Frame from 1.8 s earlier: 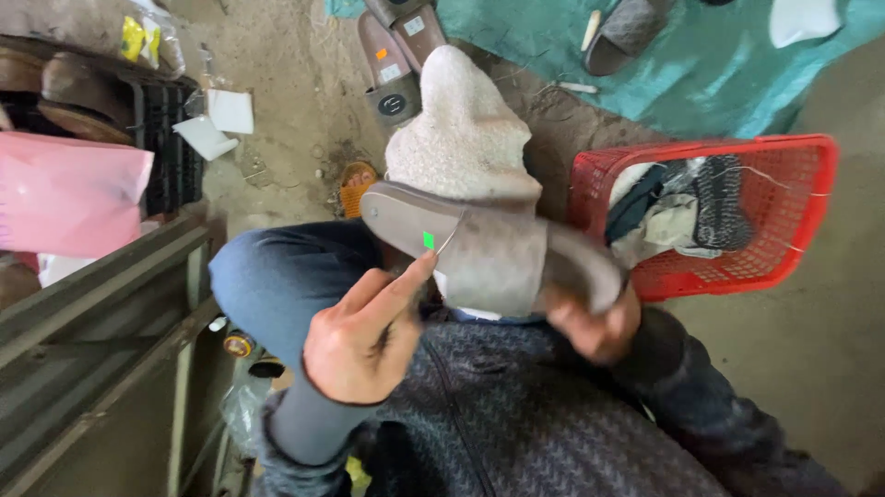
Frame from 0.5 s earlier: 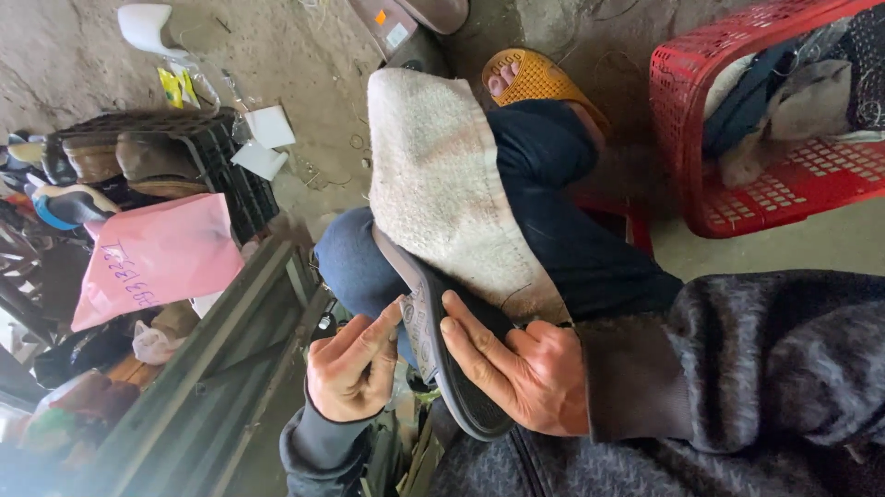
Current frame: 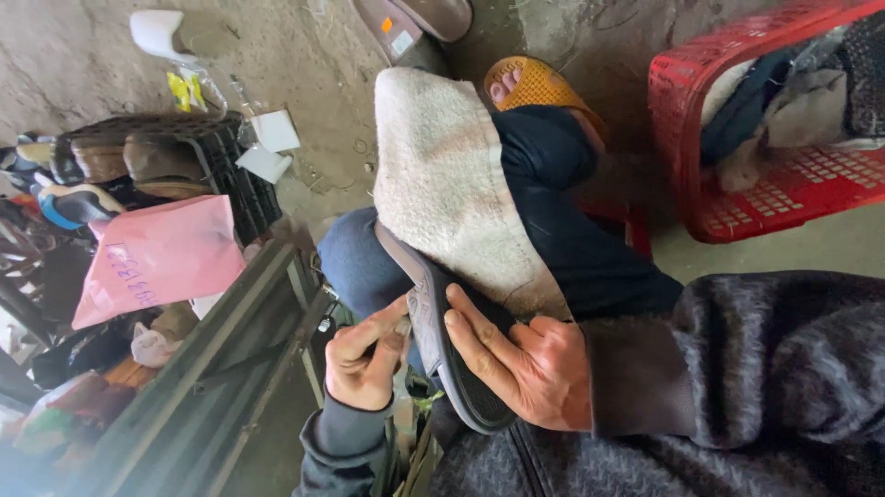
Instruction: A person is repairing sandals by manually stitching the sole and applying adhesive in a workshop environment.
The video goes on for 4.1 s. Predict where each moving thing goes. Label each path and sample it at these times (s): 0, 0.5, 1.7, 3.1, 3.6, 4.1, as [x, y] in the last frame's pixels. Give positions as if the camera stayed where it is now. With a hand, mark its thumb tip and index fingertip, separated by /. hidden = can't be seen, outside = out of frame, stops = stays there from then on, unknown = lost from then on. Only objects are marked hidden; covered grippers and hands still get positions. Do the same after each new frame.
grey-brown patterned slide sandal with green sticker: [440, 329] [437, 327] [451, 382] [457, 338] stops
white towel: [449, 186] [449, 186] [469, 218] [471, 232] stops
left hand: [396, 334]/[407, 298] [400, 322]/[407, 287] [406, 386]/[404, 373] [508, 448]/[521, 431] [354, 399]/[375, 368] [357, 449]/[357, 427]
right hand: [485, 346]/[450, 311] [475, 347]/[448, 310] [533, 289]/[542, 285] [450, 458]/[458, 442] unknown

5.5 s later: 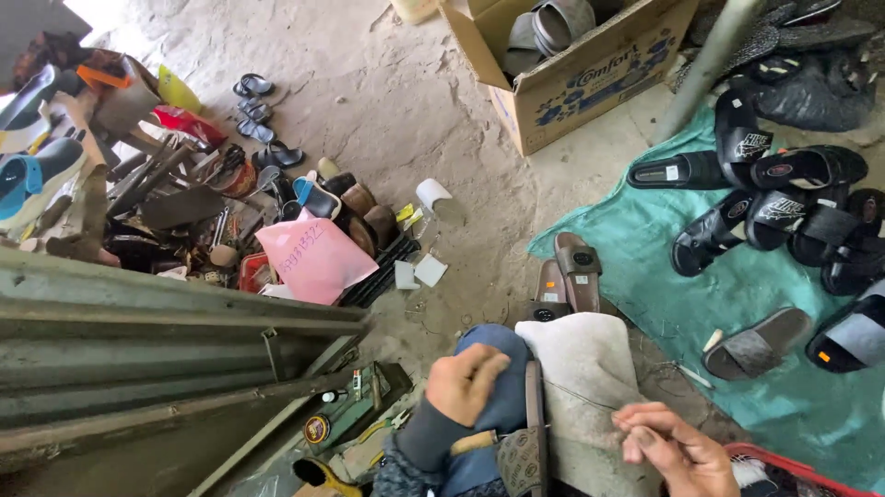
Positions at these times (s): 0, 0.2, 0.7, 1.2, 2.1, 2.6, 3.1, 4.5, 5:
grey-brown patterned slide sandal with green sticker: [528, 449] [528, 449] [533, 445] [532, 446] [544, 436] [537, 441] [552, 448] [547, 443] [550, 425]
wooden-handled stitching awl: [474, 442] hidden hidden hidden [514, 433] [414, 431] [486, 425] hidden [374, 406]
thin dark thread: [581, 396] [587, 396] [602, 396] [602, 396] [602, 396] [602, 396] hidden hidden [498, 394]
left hand: [503, 363]/[503, 365] [526, 377]/[528, 363] [503, 439]/[517, 423] [501, 437]/[515, 429] [529, 449]/[504, 440] [430, 429]/[406, 433] [499, 429]/[500, 428] unknown
right hand: [638, 430]/[621, 434] [624, 445]/[611, 444] [566, 433]/[554, 415] [575, 444]/[556, 411] [574, 460]/[536, 423] [555, 477]/[531, 418] [728, 433]/[715, 379] outside/[560, 422] [604, 459]/[599, 470]

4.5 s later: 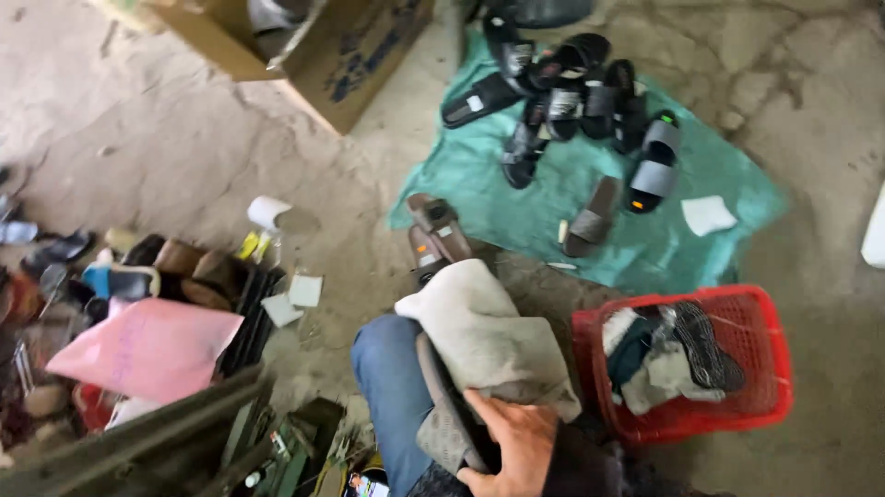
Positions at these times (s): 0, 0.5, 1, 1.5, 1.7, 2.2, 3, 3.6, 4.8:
wooden-handled stitching awl: hidden [285, 481] [390, 449] [394, 439] [420, 432] [339, 483] outside [395, 489] outside
thin dark thread: hidden [374, 416] [411, 407] [554, 379] [522, 372] [467, 339] [499, 358] [514, 367] [323, 483]
right hand: [464, 474]/[463, 387] [506, 400]/[507, 410] [544, 345]/[540, 351] [694, 298]/[693, 290] [597, 325]/[595, 304] [465, 458]/[461, 368] [493, 379]/[495, 386] [699, 306]/[695, 308] [511, 432]/[530, 453]

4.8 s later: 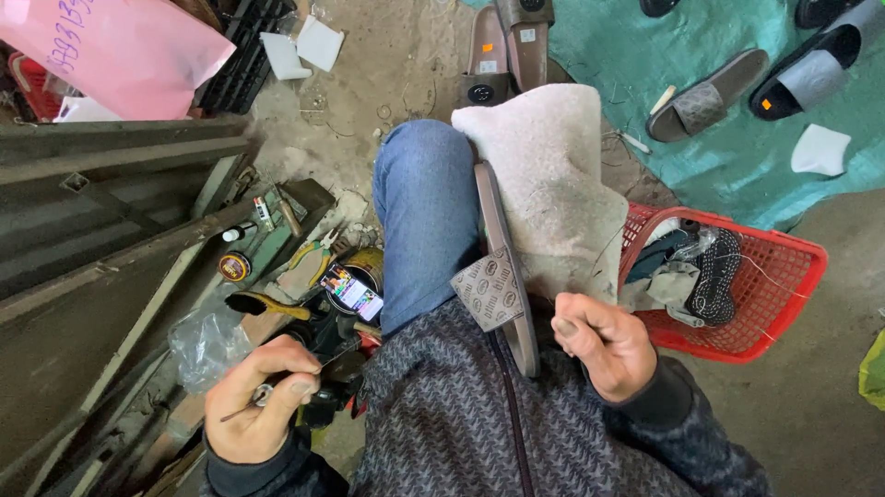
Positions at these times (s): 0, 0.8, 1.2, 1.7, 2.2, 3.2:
grey-brown patterned slide sandal with green sticker: [499, 273] [513, 268] [545, 241] [548, 248] [548, 238] [547, 254]
wooden-handled stitching awl: [253, 400] [240, 394] [332, 366] [449, 330] [359, 291] [555, 227]
thin dark thread: [366, 338] [339, 343] [387, 311] [445, 273] [501, 235] [514, 199]
left hand: [306, 377]/[314, 365] [296, 366]/[291, 363] [571, 431]/[554, 413] [502, 331]/[500, 328] [398, 264]/[391, 276] [518, 263]/[549, 226]
right hand: [562, 321]/[570, 346] [534, 355]/[560, 292] [625, 274]/[616, 272] [595, 284]/[600, 263] [631, 267]/[616, 236] [625, 276]/[651, 246]

